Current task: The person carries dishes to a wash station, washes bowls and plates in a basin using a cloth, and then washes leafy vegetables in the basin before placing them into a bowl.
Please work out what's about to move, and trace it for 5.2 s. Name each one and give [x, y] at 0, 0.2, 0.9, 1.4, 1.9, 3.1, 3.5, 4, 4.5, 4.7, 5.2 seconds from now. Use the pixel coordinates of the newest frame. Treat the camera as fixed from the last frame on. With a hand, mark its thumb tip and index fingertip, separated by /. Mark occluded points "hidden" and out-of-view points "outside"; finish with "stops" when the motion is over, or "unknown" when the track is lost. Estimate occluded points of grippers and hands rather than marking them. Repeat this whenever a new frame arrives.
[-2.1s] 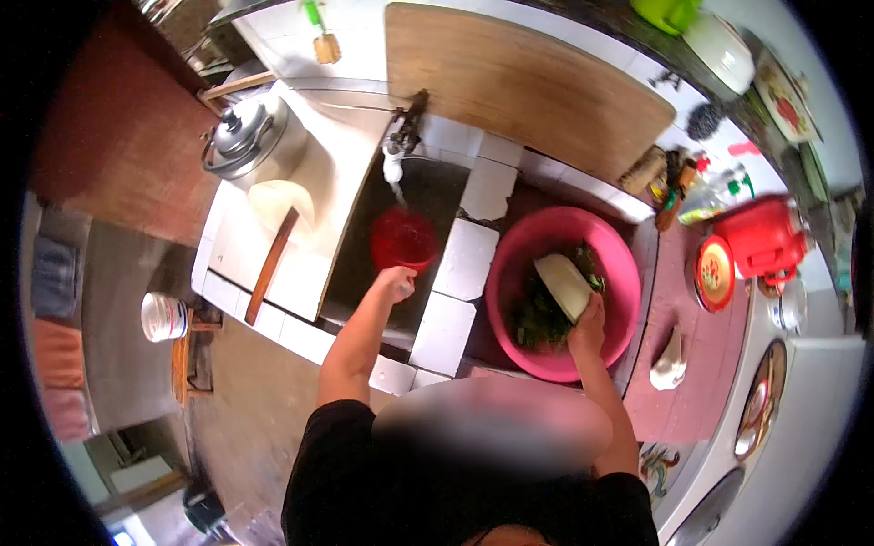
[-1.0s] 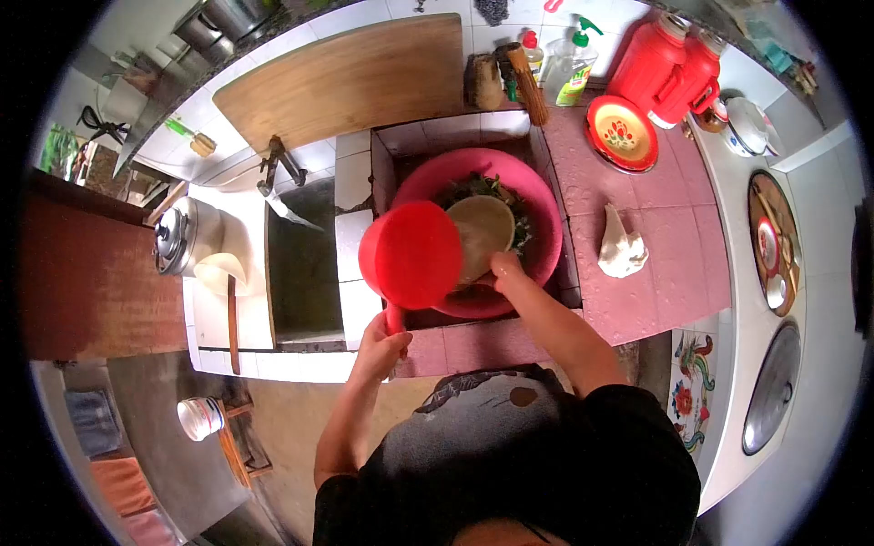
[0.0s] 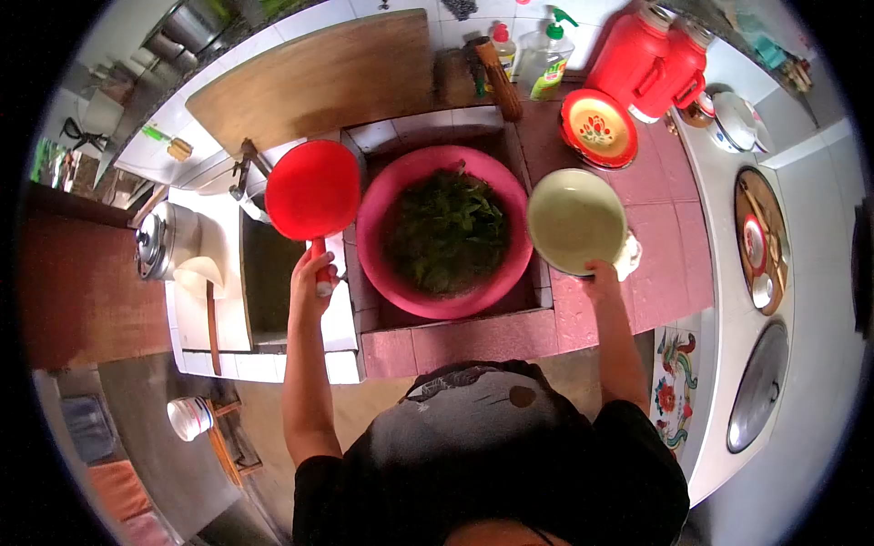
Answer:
red plastic water ladle: [313, 194] [311, 181] [308, 168] stops
cream enamel bowl: [576, 221] [600, 218] stops
large bunch of leafy greens: [445, 229] [445, 229] [424, 202] [426, 206] [399, 193] [419, 201] [419, 200] [439, 230] [440, 238] [433, 230] [408, 210]
left hand: [326, 255]/[324, 245] [319, 230]/[322, 226] [431, 267]/[428, 246] [423, 252]/[420, 236] [424, 228]/[415, 212] [426, 252]/[421, 223] [423, 241]/[421, 231] [446, 247]/[431, 222] [441, 265]/[431, 238] [437, 249]/[429, 221] [451, 228]/[443, 209]
right hand: [587, 264]/[587, 254] [608, 256]/[607, 247] [459, 230]/[454, 212] [460, 245]/[456, 227] [442, 219]/[445, 208] [457, 249]/[448, 208] [444, 228]/[439, 215] [451, 225]/[455, 201] [466, 255]/[463, 234] [460, 235]/[459, 213] [443, 248]/[441, 216]

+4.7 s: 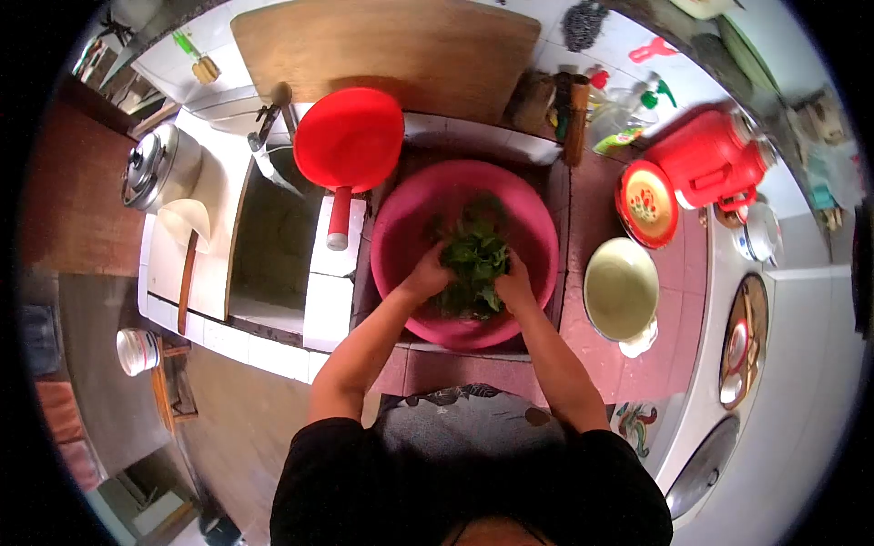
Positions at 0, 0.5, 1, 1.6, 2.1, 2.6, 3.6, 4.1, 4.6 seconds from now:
large bunch of leafy greens: [474, 263] [475, 236] [456, 233] [467, 216] [629, 252] [631, 285] [623, 290] stops
handful of leafy greens: hidden hidden hidden [488, 262] [488, 262] [488, 262] [488, 262] [488, 262] [465, 252]
left hand: [462, 276]/[460, 243] [499, 273]/[496, 248] [454, 241]/[452, 219] [467, 228]/[461, 197] [618, 249]/[618, 224] [609, 315]/[631, 284] [658, 305]/[658, 293] [625, 296]/[617, 288] [444, 274]/[440, 268]
right hand: [488, 269]/[493, 245] [482, 289]/[490, 254] [488, 294]/[496, 270] [607, 330]/[598, 356] [616, 317]/[616, 320] [647, 337]/[651, 333] [655, 330]/[666, 306] [637, 335]/[641, 313] [498, 244]/[511, 219]

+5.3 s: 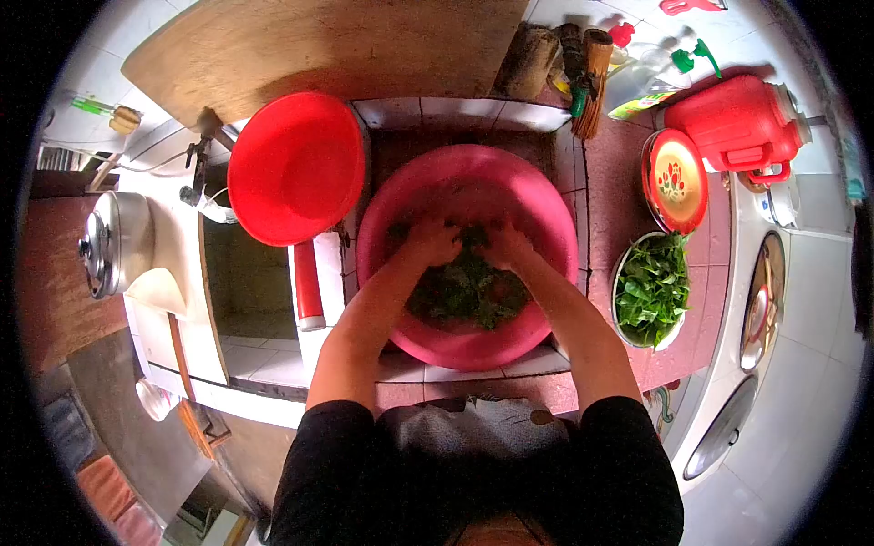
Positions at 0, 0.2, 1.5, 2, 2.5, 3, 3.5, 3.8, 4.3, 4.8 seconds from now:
handful of leafy greens: [464, 280] [467, 291] [482, 290] [696, 292] [688, 285] hidden hidden hidden hidden hidden
left hand: [457, 242]/[455, 224] [454, 272]/[450, 254] [470, 286]/[482, 277] [674, 315]/[674, 290] [669, 310]/[684, 286] [673, 312]/[694, 284] [690, 309]/[709, 297] [700, 311]/[726, 301] [586, 281]/[587, 265] [454, 301]/[454, 295]
right hand: [475, 248]/[486, 218] [472, 279]/[481, 249] [476, 287]/[478, 266] [674, 317]/[699, 301] [655, 322]/[672, 289] [711, 323]/[726, 309] [742, 324]/[748, 311] [714, 328]/[717, 318] [632, 349]/[636, 336] [487, 296]/[478, 280]

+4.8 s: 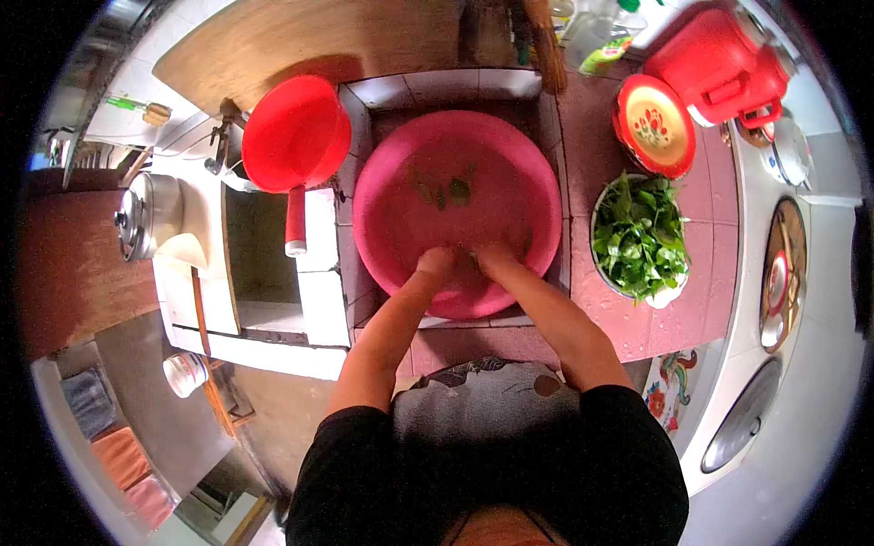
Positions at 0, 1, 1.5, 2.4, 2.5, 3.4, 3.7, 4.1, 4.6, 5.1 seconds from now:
cream enamel bowl: [638, 239] [638, 239] [638, 239] [638, 239] [638, 239] [642, 241] [674, 249] [686, 259] [686, 259] hidden
large bunch of leafy greens: [640, 236] [640, 236] [640, 236] [640, 236] [640, 236] [650, 241] [679, 249] [688, 256] [688, 256] hidden
few loose green leaves: [448, 191] [443, 198] [660, 248] hidden hidden hidden hidden hidden hidden hidden
white dishcloth: [668, 292] [668, 292] [668, 292] [667, 290] [667, 286] [729, 310] [671, 327] [611, 330] [587, 349] hidden
left hand: [448, 259]/[450, 255] [433, 189]/[441, 186] [627, 249]/[639, 213] [655, 261]/[666, 240] [665, 261]/[677, 240] [595, 252]/[600, 229] [640, 262]/[631, 243] [616, 335]/[616, 314] [555, 354]/[556, 340] [389, 444]/[383, 436]
right hand: [479, 252]/[471, 238] [439, 208]/[439, 188] [640, 243]/[655, 227] [673, 289]/[694, 269] [654, 300]/[686, 272] [718, 325]/[740, 318] [667, 352]/[685, 328] [610, 350]/[618, 315] [603, 375]/[607, 347] [534, 414]/[542, 407]

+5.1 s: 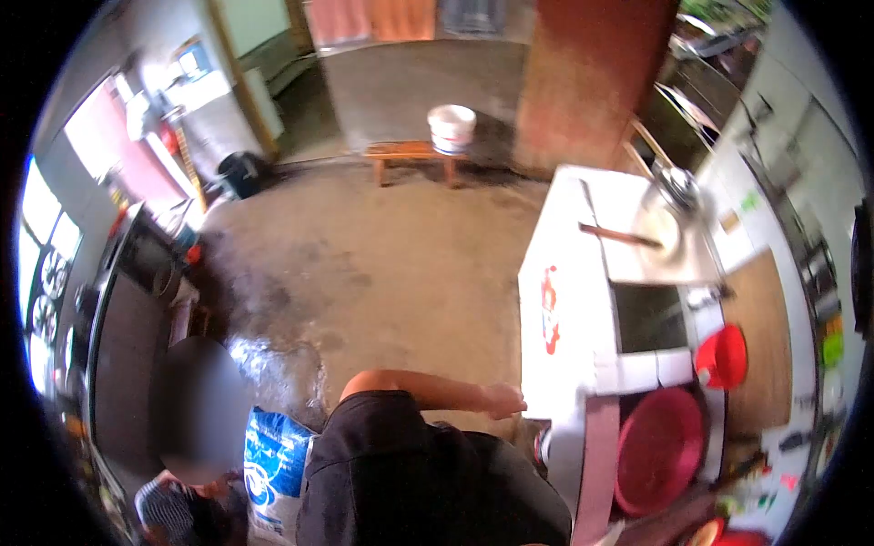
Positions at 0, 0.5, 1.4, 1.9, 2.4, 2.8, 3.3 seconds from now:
left hand: [513, 417]/[520, 410] [392, 362]/[384, 357] [340, 265]/[337, 265] [294, 188]/[295, 187] [259, 215]/[258, 218] [251, 195]/[252, 200] [271, 88]/[271, 91]
right hand: [591, 534]/[621, 534] [517, 352]/[527, 350] [378, 165]/[371, 165] [406, 205]/[404, 206] [367, 134]/[366, 136] [331, 95]/[330, 97] [319, 102]/[320, 104]

